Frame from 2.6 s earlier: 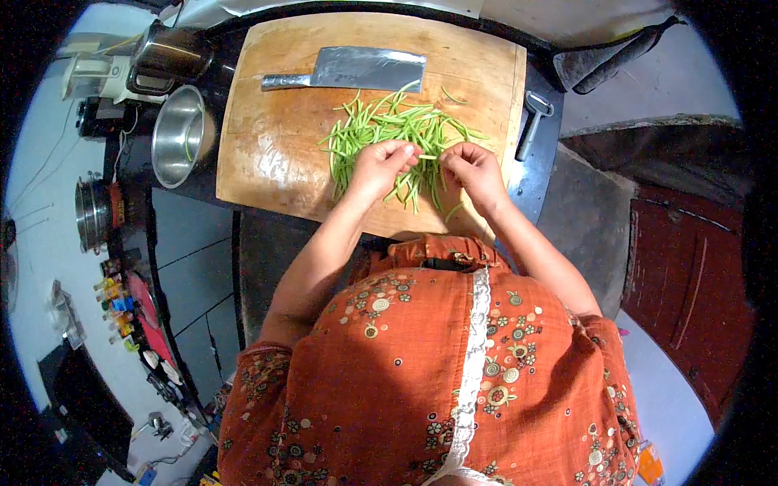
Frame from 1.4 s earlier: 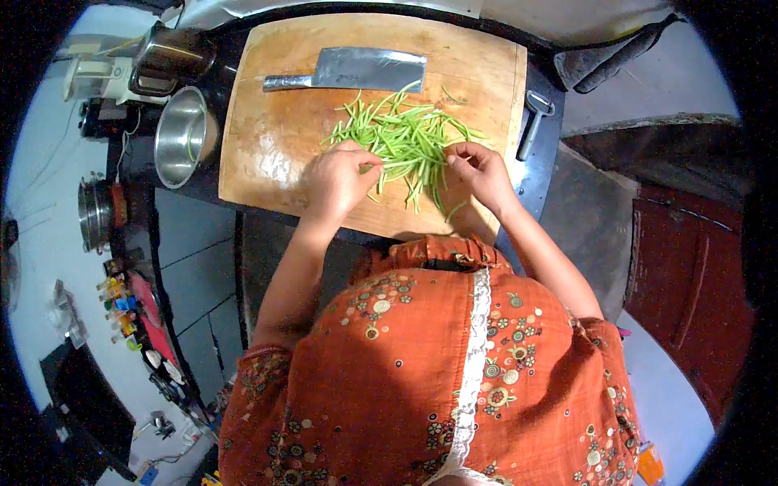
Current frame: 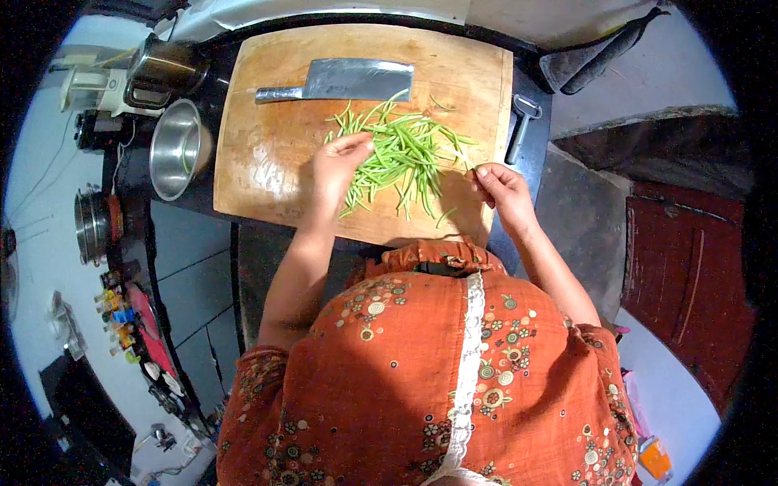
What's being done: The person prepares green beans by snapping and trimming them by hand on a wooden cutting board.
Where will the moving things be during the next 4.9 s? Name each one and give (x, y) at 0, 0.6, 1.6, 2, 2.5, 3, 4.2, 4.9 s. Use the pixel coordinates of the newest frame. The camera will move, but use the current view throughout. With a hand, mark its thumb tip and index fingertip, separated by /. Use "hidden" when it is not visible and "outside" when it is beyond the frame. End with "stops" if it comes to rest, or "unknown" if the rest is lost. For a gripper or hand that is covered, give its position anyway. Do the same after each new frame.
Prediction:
pale green bean: (467, 162) (440, 159) (410, 150) (439, 151) (450, 172) (447, 171) (438, 174) hidden
left hand: (373, 145)/(370, 135) (431, 168)/(432, 158) (398, 139)/(406, 137) (429, 148)/(441, 142) (435, 173)/(441, 160) (386, 133)/(398, 137) (427, 165)/(428, 159) (342, 151)/(333, 145)
right hand: (479, 170)/(469, 179) (450, 163)/(446, 150) (562, 162)/(561, 166) (519, 159)/(518, 155) (469, 178)/(477, 175) (464, 178)/(462, 184) (468, 165)/(465, 169) (556, 160)/(562, 153)

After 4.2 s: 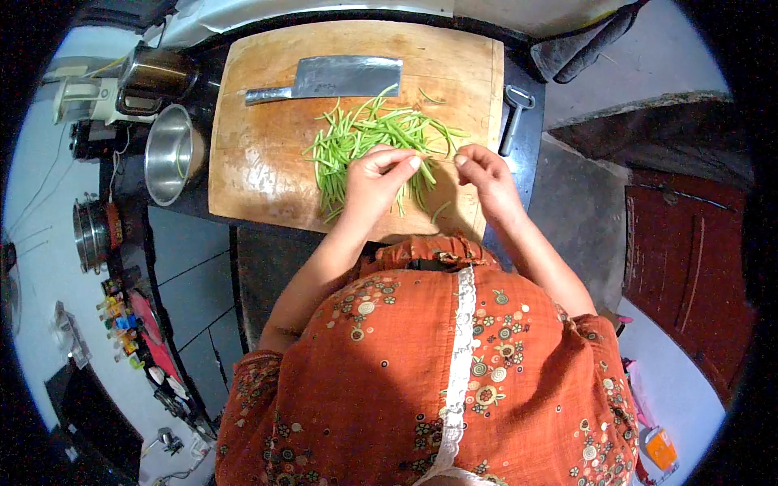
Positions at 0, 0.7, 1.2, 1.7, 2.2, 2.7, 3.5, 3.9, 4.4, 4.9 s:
green bean: hidden hidden hidden hidden hidden (409, 153) (426, 170) stops
left hand: (415, 160)/(416, 154) (331, 149)/(323, 144) (350, 172)/(351, 160) (350, 178)/(352, 167) (373, 184)/(372, 179) (381, 171)/(383, 169) (410, 185)/(411, 186) (374, 151)/(381, 150) (409, 164)/(409, 146) (420, 173)/(421, 163)
right hand: (457, 159)/(454, 162) (550, 150)/(556, 143) (555, 169)/(561, 153) (565, 159)/(574, 156) (546, 155)/(549, 156) (452, 146)/(448, 130) (448, 161)/(451, 161) (452, 175)/(457, 174) (448, 165)/(439, 175) (434, 166)/(434, 157)

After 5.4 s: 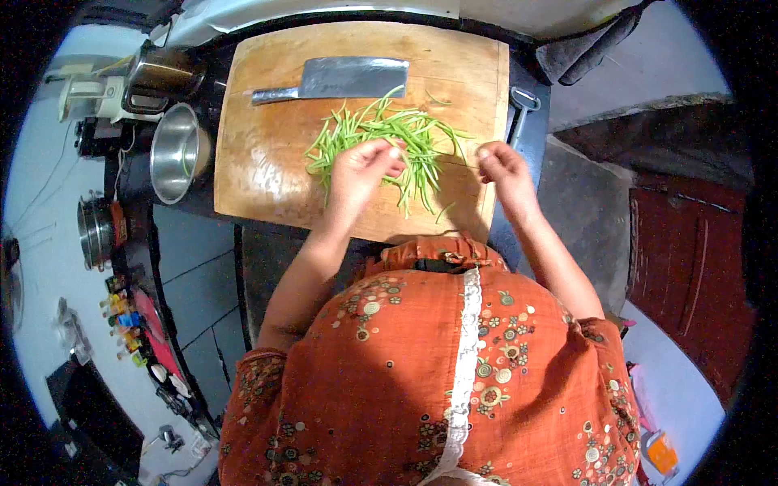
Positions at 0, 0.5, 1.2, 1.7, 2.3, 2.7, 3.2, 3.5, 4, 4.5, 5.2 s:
green bean: hidden hidden hidden (418, 180) (428, 168) (430, 162) hidden hidden hidden hidden hidden
green bean: hidden hidden hidden hidden hidden hidden hidden (427, 153) (439, 164) (440, 168) (447, 173)
left hand: (395, 149)/(402, 147) (329, 156)/(324, 154) (361, 165)/(361, 160) (399, 183)/(401, 176) (410, 159)/(415, 155) (413, 158)/(421, 154) (385, 153)/(387, 145) (404, 155)/(404, 141) (425, 168)/(425, 160) (427, 173)/(422, 166) (437, 179)/(435, 171)
right hand: (481, 153)/(477, 158) (543, 167)/(554, 152) (541, 161)/(547, 146) (441, 175)/(444, 170) (443, 173)/(451, 172) (447, 167)/(453, 167) (474, 151)/(472, 163) (465, 155)/(464, 169) (467, 157)/(459, 168) (457, 169)/(454, 170) (459, 172)/(456, 176)

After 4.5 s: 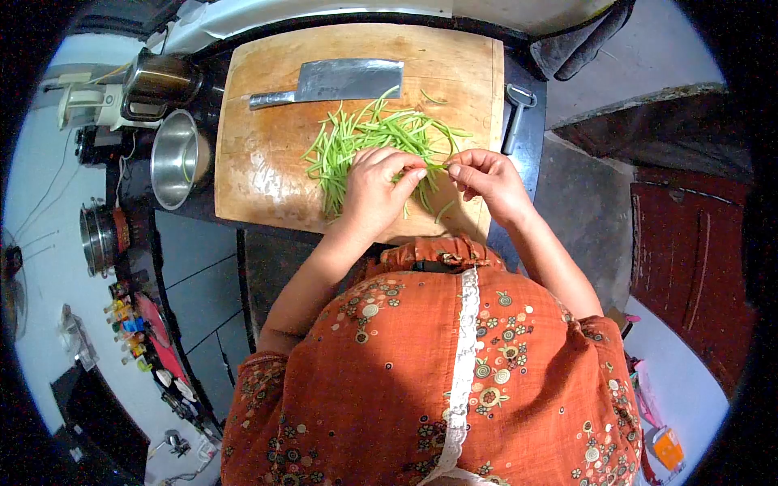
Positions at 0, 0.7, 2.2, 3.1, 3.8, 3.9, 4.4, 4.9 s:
green bean: (435, 168) (442, 172) (487, 179) (468, 170) (442, 158) (456, 165) (467, 177) (459, 169)
left hand: (422, 172)/(418, 166) (433, 179)/(430, 170) (474, 185)/(475, 178) (460, 166)/(461, 162) (436, 160)/(444, 161) (445, 167)/(450, 168) (454, 179)/(457, 172) (448, 170)/(449, 162)
right hand: (452, 168)/(449, 169) (455, 171)/(451, 175) (504, 179)/(499, 180) (476, 176)/(472, 182) (543, 157)/(538, 155) (514, 164)/(506, 159) (480, 170)/(476, 180) (468, 167)/(465, 175)

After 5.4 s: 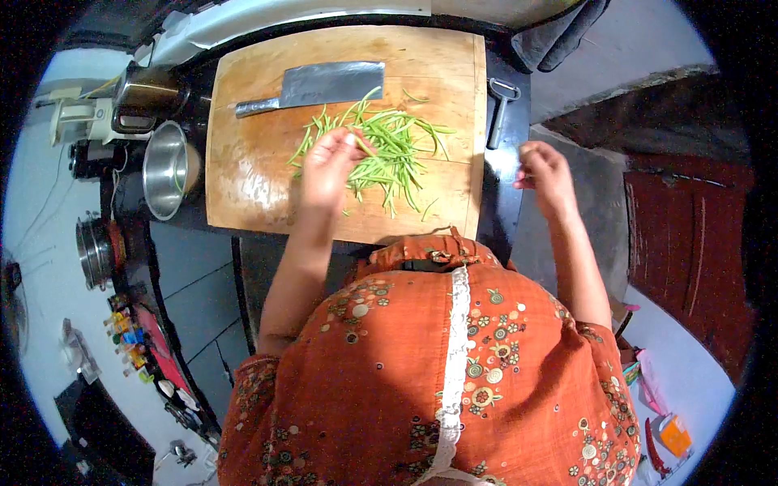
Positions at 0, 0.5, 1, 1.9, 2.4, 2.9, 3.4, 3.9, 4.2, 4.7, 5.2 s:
green bean: hidden hidden hidden (424, 163) (410, 174) hidden hidden hidden hidden hidden hidden
green bean: hidden hidden hidden hidden hidden (435, 160) (429, 167) (426, 174) (427, 170) (349, 159) hidden
left hand: (353, 137)/(361, 134) (328, 149)/(321, 140) (390, 165)/(387, 159) (418, 175)/(420, 170) (403, 155)/(410, 154) (376, 160)/(374, 147) (421, 175)/(422, 165) (421, 179)/(418, 171) (421, 171)/(422, 168) (346, 151)/(347, 150) (346, 146)/(338, 136)
right hand: (525, 149)/(519, 150) (552, 138)/(550, 135) (543, 141)/(544, 131) (433, 153)/(436, 152) (434, 158)/(437, 166) (457, 152)/(456, 161) (436, 166)/(433, 176) (435, 169)/(435, 171) (433, 170)/(436, 170) (512, 150)/(518, 155) (541, 162)/(546, 153)

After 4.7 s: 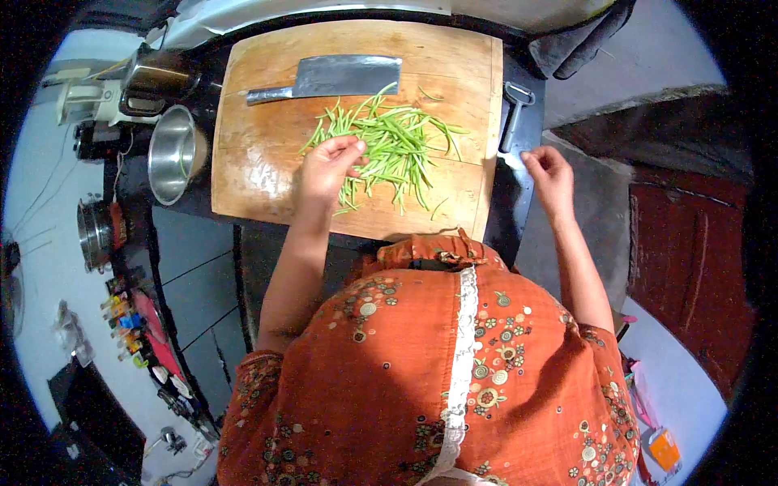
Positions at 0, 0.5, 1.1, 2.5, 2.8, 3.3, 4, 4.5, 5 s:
green bean: hidden hidden hidden (421, 166) (421, 166) (420, 159) (424, 167) (428, 164) (312, 142)
left hand: (360, 144)/(361, 143) (359, 140)/(352, 129) (344, 149)/(346, 136) (366, 143)/(351, 124) (400, 165)/(404, 146) (393, 145)/(401, 143) (417, 163)/(418, 153) (419, 168)/(419, 162) (313, 136)/(312, 132)
right hand: (524, 155)/(530, 161) (551, 169)/(556, 160) (553, 180)/(558, 188) (429, 171)/(429, 173) (435, 173)/(435, 173) (435, 167)/(434, 172) (430, 170)/(434, 166) (433, 162)/(438, 167) (531, 143)/(537, 145)

